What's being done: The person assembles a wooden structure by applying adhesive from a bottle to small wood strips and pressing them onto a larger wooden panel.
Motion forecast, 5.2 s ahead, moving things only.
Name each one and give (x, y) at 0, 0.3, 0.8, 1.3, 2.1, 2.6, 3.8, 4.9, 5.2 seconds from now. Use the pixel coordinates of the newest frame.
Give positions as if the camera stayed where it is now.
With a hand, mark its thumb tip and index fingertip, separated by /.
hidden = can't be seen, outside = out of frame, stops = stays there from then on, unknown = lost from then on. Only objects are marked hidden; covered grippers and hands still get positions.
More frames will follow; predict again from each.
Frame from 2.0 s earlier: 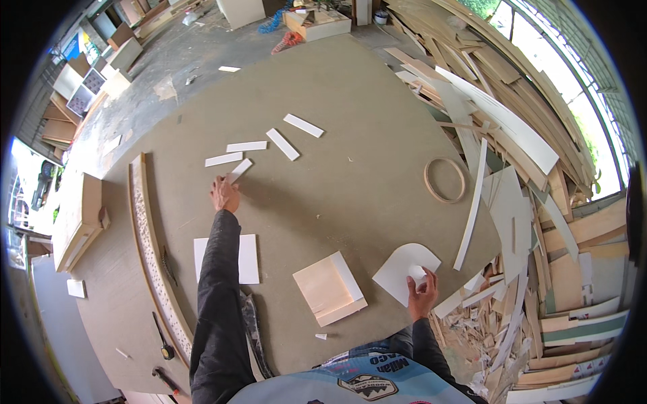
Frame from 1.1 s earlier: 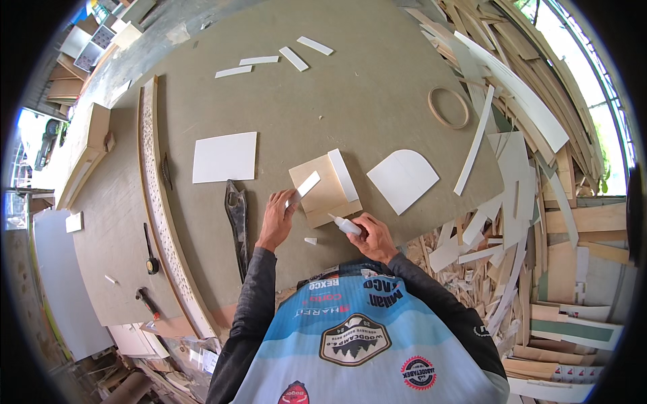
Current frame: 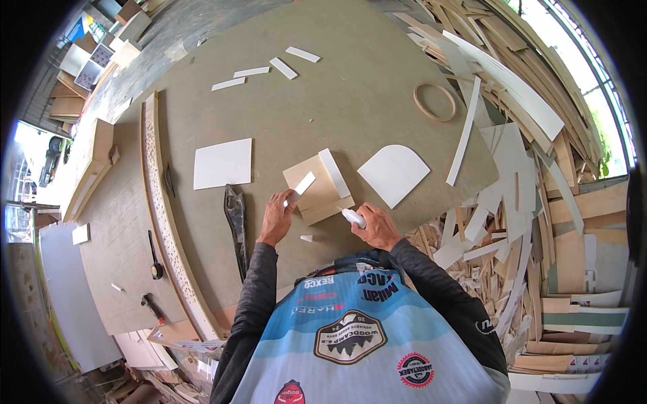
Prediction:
small white glue bottle: (354, 217) (360, 215) (421, 177) (432, 181) stops
short white-faced wood strip: (301, 187) (300, 188) (330, 205) (333, 208) (333, 208) (332, 208) (327, 213) stops
left hand: (294, 203)/(292, 192) (293, 205)/(291, 193) (317, 221)/(317, 205) (321, 224)/(320, 209) unknown
right hand: (354, 224)/(360, 217) (361, 220)/(367, 214) (415, 183)/(425, 181) (421, 190)/(442, 185) (353, 210)/(351, 202) (353, 210)/(352, 205) (354, 212)/(356, 209) (347, 216)/(343, 208) (341, 218)/(343, 205)

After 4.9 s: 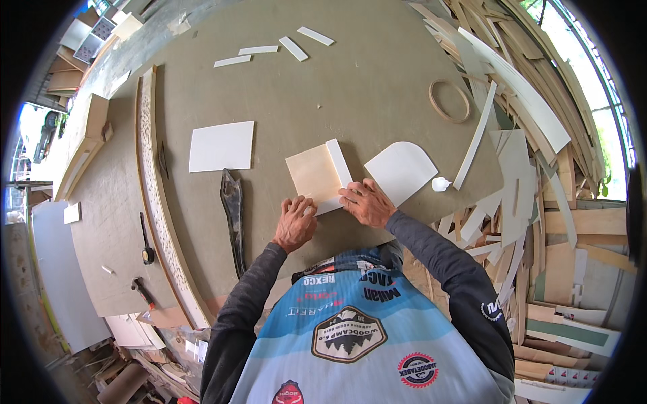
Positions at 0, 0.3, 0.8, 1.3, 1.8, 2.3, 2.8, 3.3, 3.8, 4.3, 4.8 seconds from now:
square wooden panel: (319, 178) (319, 178) (324, 173) (312, 181) (314, 183) (305, 185) (310, 194) (282, 207) (304, 169) (321, 174) (322, 172)
short white-faced wood strip: (329, 205) (328, 204) (327, 204) hidden hidden hidden hidden hidden hidden (291, 177) (291, 172)
short white-faced wood strip: (293, 48) (293, 48) (293, 48) (293, 48) (293, 48) (293, 48) (293, 48) (293, 48) (293, 48) (293, 48) (302, 64)
left hand: (314, 221)/(316, 209) (317, 224)/(314, 207) (314, 215)/(312, 202) (304, 188)/(306, 182) (317, 173)/(302, 166) (300, 175)/(294, 166) (308, 188)/(303, 170) (288, 206)/(279, 183) (315, 196)/(302, 176) (336, 209)/(335, 191) (320, 218)/(307, 194)
right hand: (348, 209)/(345, 201) (343, 211)/(345, 198) (339, 196)/(354, 184) (319, 215)/(330, 205) (322, 217)/(333, 215) (330, 222)/(338, 218) (370, 215)/(375, 219) (367, 208)/(367, 205) (362, 183)/(363, 180) (321, 88)/(323, 82) (313, 82)/(315, 76)

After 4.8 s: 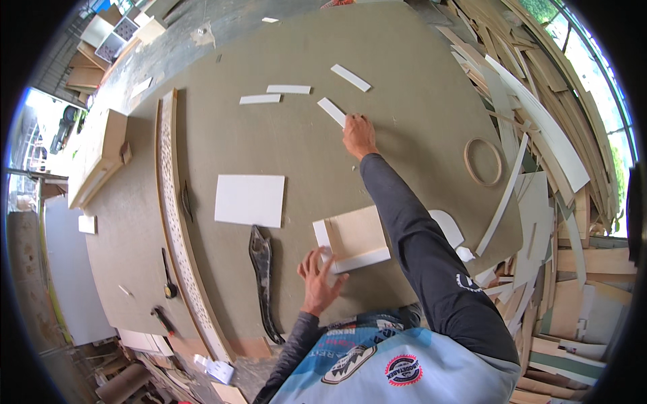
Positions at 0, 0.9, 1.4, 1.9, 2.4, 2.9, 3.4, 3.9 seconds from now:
small white glue bottle: (464, 254) (464, 254) (464, 251) (374, 280) (356, 280) (357, 276) (384, 267) (421, 255)
short white-faced wood strip: (334, 112) (360, 258) (332, 233) (332, 235) (332, 236) (332, 235) (331, 235) (321, 236)
left hand: (345, 277)/(335, 255) (339, 263)/(339, 256) (324, 246)/(319, 238) (326, 247)/(318, 238) (327, 247)/(319, 237) (326, 247)/(319, 237) (324, 245)/(319, 237) (319, 250)/(313, 230)
right hand: (344, 129)/(346, 122) (402, 258)/(408, 252) (451, 243)/(464, 241) (370, 277)/(376, 267) (351, 279)/(359, 270) (354, 276)/(360, 265) (378, 267)/(389, 264) (413, 258)/(422, 253)

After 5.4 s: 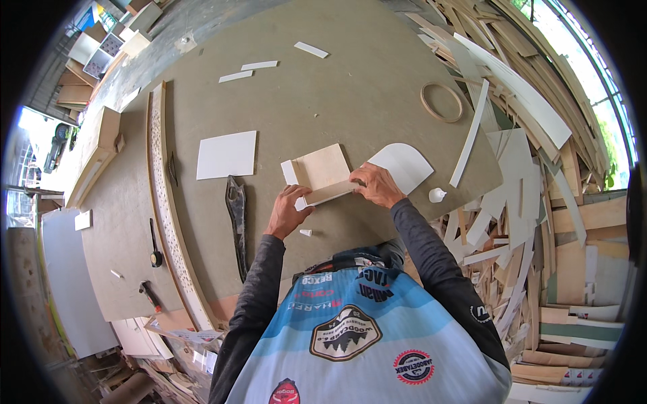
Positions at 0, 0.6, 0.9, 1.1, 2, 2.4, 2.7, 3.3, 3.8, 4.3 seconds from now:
left hand: (312, 209)/(309, 192) (309, 208)/(310, 195) (308, 208)/(310, 196) (308, 208)/(310, 196) (309, 209)/(310, 198) (309, 209)/(310, 199) (314, 209)/(311, 201) (321, 198)/(311, 189) stops
right hand: (356, 191)/(354, 181) (356, 192)/(354, 183) (356, 190)/(354, 183) (355, 190)/(354, 184) (355, 185)/(356, 187) (354, 186)/(356, 188) (353, 191)/(357, 191) (341, 188)/(346, 178) (343, 194)/(349, 185) (340, 189)/(346, 183)

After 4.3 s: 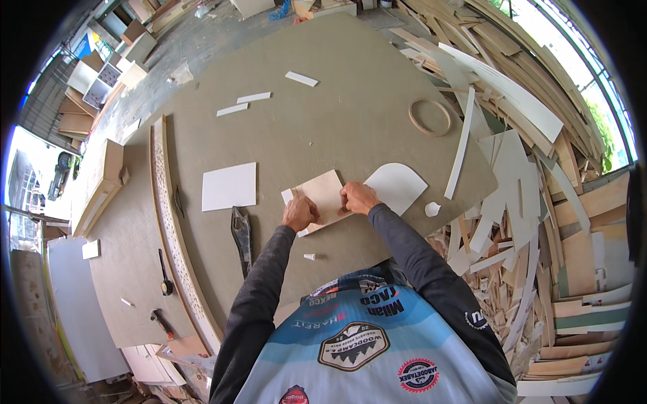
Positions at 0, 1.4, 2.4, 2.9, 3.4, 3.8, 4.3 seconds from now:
short white-faced wood strip: (287, 197) hidden (333, 216) stops
short white-faced wood strip: (330, 219) (325, 220) (337, 180) stops
short white-faced wood strip: (301, 79) (301, 79) (301, 79) (312, 93) (341, 193) (332, 238) (305, 216)
left hand: (319, 222)/(316, 216) (310, 210)/(307, 200) (328, 238)/(327, 222) (328, 240)/(327, 221) (324, 231)/(305, 209) (327, 250)/(321, 228) (305, 238)/(296, 226)
right hand: (342, 212)/(347, 206) (344, 214)/(339, 209) (329, 112)/(328, 103) (332, 111)/(332, 105) (367, 192)/(364, 191) (353, 222)/(350, 225) (426, 222)/(438, 221)

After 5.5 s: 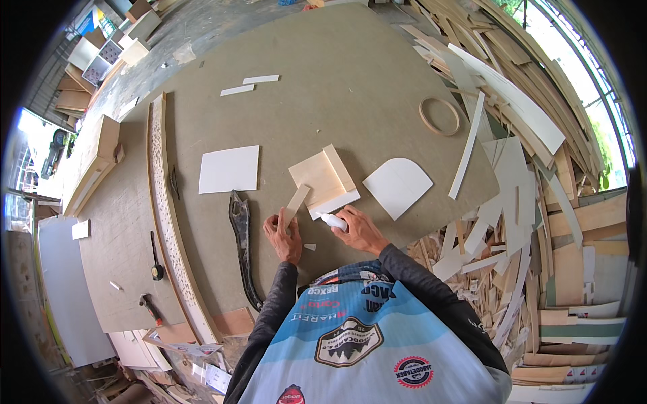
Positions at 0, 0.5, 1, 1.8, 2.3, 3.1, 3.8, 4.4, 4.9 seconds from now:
small white glue bottle: (335, 221) (343, 218) (369, 207) (449, 207) stops
short white-faced wood strip: (294, 204) (294, 204) (295, 204) (314, 200) (338, 202) stops
left hand: (294, 220)/(283, 208) (294, 220)/(283, 209) (294, 220)/(283, 209) (309, 219)/(300, 204) (325, 219)/(321, 203) (328, 216)/(326, 201) (325, 216)/(324, 200) (326, 216)/(320, 208) (317, 220)/(319, 212)
right hand: (334, 229)/(339, 220) (343, 225)/(348, 217) (366, 214)/(374, 208) (441, 207)/(452, 206) (393, 208)/(405, 195) (359, 199)/(358, 194) stops

